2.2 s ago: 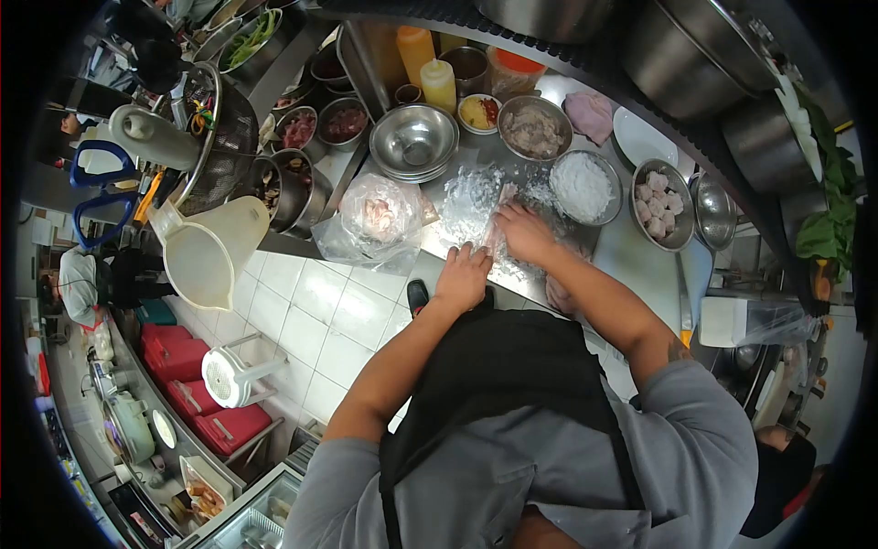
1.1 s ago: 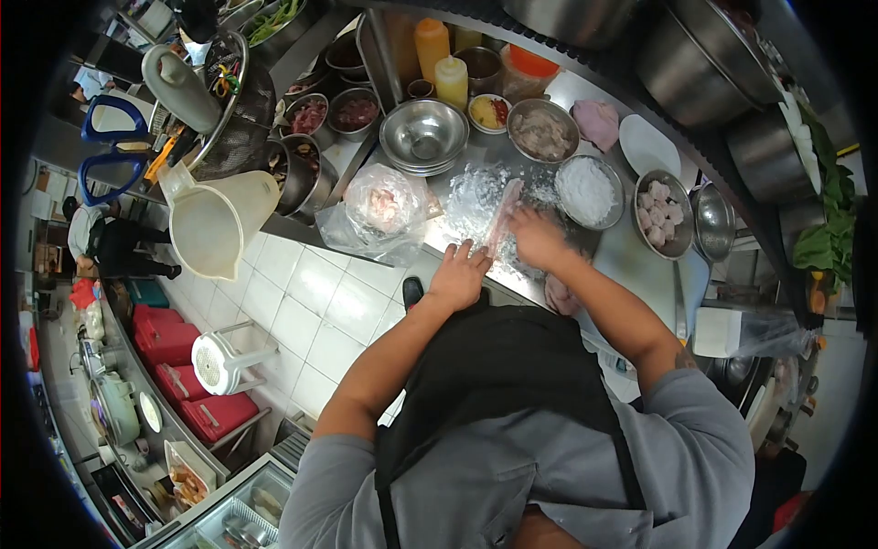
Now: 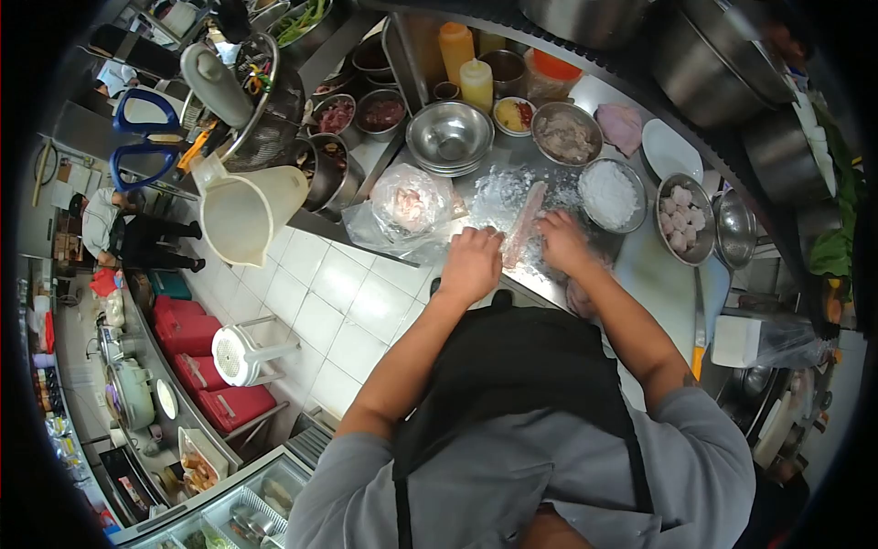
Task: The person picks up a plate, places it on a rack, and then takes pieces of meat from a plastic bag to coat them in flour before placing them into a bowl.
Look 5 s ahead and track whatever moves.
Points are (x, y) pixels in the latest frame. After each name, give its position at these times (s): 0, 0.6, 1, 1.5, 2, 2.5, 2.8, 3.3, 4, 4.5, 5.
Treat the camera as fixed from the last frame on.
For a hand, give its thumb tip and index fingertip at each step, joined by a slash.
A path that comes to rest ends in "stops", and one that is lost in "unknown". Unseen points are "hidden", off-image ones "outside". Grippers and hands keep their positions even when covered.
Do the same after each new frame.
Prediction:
clear plastic bag of meat: (406, 211) (411, 216) (409, 212) (397, 219) (414, 216) (417, 212) (414, 214) (418, 217) (412, 222) (412, 228) (417, 231)
left hand: (496, 256)/(497, 238) (416, 206)/(413, 200) (401, 193)/(402, 196) (368, 183)/(371, 188) (383, 200)/(379, 190) (389, 208)/(390, 192) (390, 201)/(386, 180) (390, 191)/(390, 186) (393, 195)/(391, 191) (391, 201)/(391, 196) (392, 198)/(389, 199)
right hand: (547, 240)/(538, 225) (541, 240)/(534, 224) (476, 217)/(467, 201) (403, 195)/(402, 183) (415, 174)/(413, 175) (399, 164)/(393, 168) (395, 169)/(389, 176) (406, 191)/(401, 181) (409, 197)/(410, 191) (400, 204)/(409, 198) (421, 193)/(429, 189)

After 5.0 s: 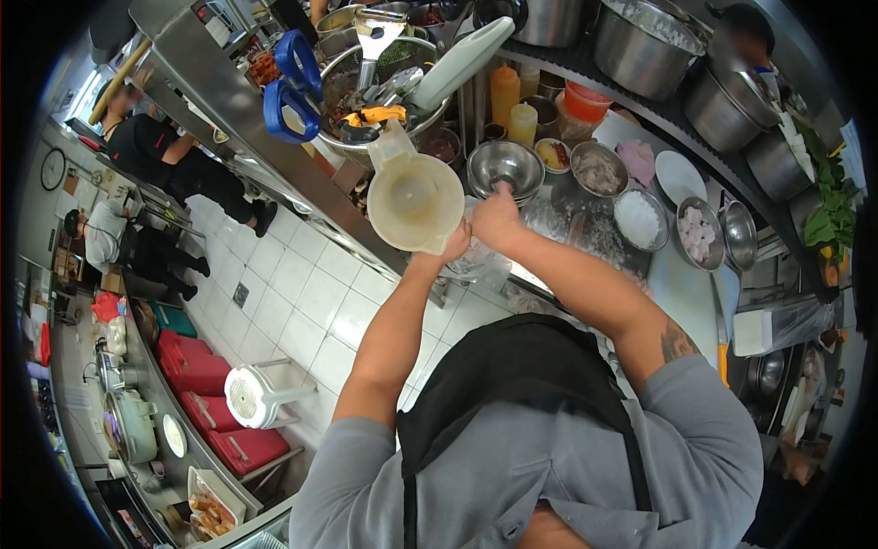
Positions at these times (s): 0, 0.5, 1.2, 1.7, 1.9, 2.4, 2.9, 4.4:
clear plastic bag of meat: (479, 259) (460, 250) (466, 244) (476, 237) stops
thin strip of raw meat: (466, 217) (465, 213) (470, 210) (486, 190) (519, 197) (567, 215) (597, 221) (571, 247)
left hand: (466, 224)/(458, 227) (437, 197)/(429, 202) (452, 193)/(448, 199) (485, 201)/(482, 182) (514, 215)/(514, 214) (568, 209)/(559, 210) (593, 214)/(584, 210) (559, 298)/(563, 284)
right hand: (487, 222)/(493, 219) (471, 239)/(469, 226) (476, 219)/(468, 203) (486, 184)/(483, 186) (523, 183)/(519, 185) (579, 223)/(575, 220) (599, 225)/(586, 218) (582, 218)/(575, 210)

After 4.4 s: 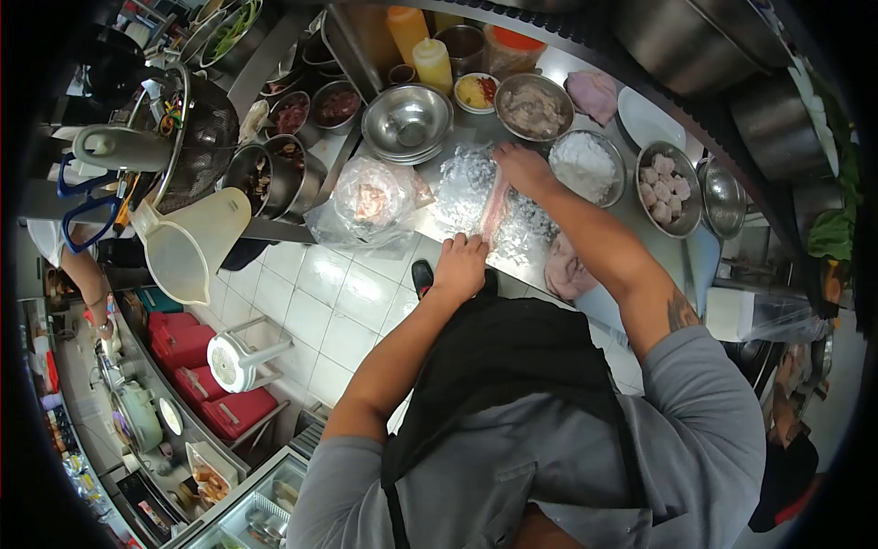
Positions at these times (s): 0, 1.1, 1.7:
left hand: (476, 264)/(482, 247) (465, 264)/(475, 244) (461, 242)/(470, 225)
right hand: (508, 167)/(501, 157) (524, 228)/(510, 207) (512, 227)/(503, 208)

